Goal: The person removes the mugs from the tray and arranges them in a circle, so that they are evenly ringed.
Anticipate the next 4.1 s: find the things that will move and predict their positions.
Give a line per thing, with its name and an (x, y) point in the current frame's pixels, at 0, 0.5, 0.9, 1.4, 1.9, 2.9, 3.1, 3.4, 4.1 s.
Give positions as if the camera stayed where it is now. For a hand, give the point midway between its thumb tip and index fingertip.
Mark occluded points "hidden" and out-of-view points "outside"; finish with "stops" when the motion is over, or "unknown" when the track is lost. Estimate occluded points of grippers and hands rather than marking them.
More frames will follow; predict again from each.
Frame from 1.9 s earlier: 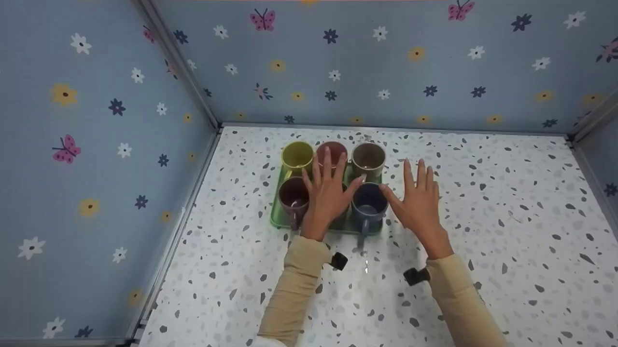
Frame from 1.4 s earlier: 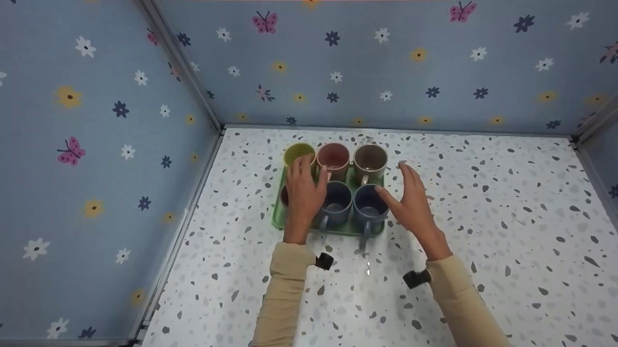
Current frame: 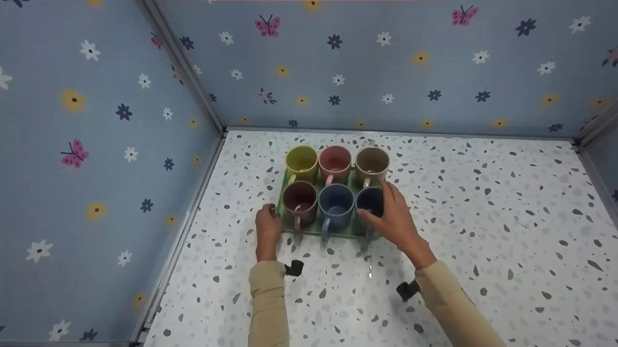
dark blue mug: (371, 206) (370, 207) (370, 206) (371, 206) (380, 202) (431, 191) (441, 189) (452, 188) (469, 185)
right hand: (362, 190) (362, 194) (364, 198) (364, 197) (372, 191) (425, 178) (435, 178) (448, 176) (465, 172)

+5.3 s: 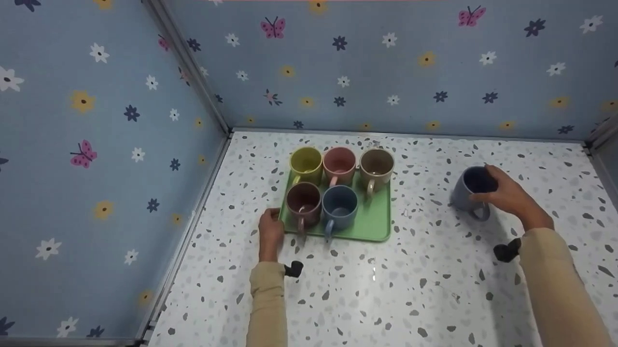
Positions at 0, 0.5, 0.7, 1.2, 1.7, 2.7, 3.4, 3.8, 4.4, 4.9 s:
right hand: (471, 175) (469, 174) (466, 169) (454, 158) (426, 155) (381, 160) (371, 159) stops

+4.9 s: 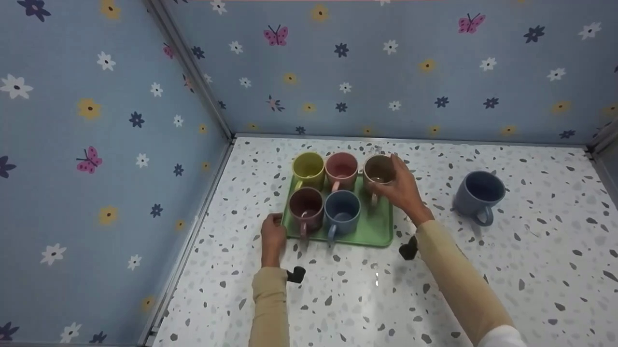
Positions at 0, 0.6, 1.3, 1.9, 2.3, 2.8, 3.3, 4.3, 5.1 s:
beige mug: (380, 173) (391, 176) (412, 189) (434, 205) (454, 216) (470, 225) (474, 225) (487, 226) (495, 226)
right hand: (373, 164) (385, 166) (407, 180) (430, 196) (450, 207) (464, 215) (468, 216) (485, 216) (497, 215)

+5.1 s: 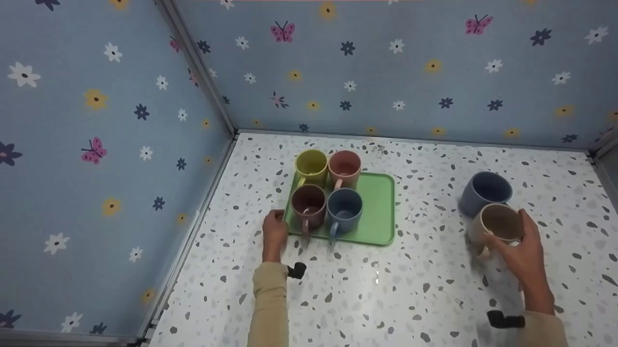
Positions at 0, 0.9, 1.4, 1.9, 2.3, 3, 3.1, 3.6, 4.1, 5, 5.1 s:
light blue mug: (345, 208) (345, 208) (345, 208) (345, 208) (345, 208) (345, 208) (345, 208) (344, 208) (344, 209) (375, 210) (383, 212)
right hand: (499, 216) (490, 206) (463, 194) (424, 191) (396, 189) (356, 196) (352, 198) (338, 200) (336, 199) (370, 202) (376, 203)

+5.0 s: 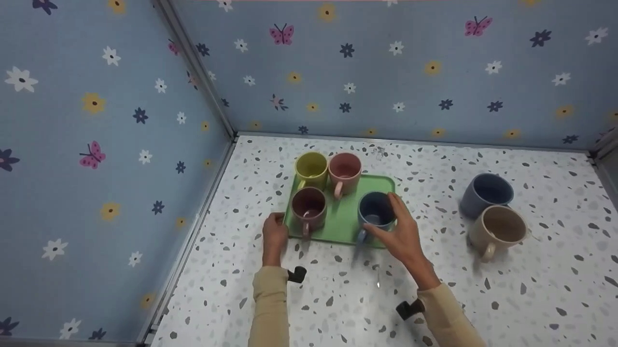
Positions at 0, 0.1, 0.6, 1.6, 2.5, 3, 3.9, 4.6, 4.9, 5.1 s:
light blue mug: (376, 213) (384, 215) (412, 222) (449, 238) (457, 241) (463, 242) stops
right hand: (370, 204) (377, 206) (406, 213) (442, 228) (451, 232) (458, 233) stops

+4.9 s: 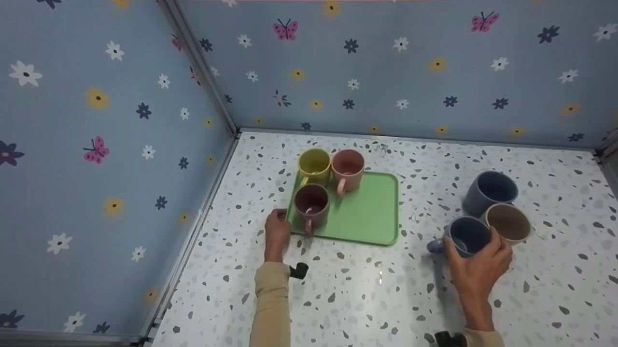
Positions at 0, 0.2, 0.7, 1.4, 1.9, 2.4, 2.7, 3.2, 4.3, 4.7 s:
right hand: (462, 230) (462, 229) (461, 229) (428, 204) (394, 189) (363, 188) (347, 189) (329, 194) (307, 193) (304, 195)

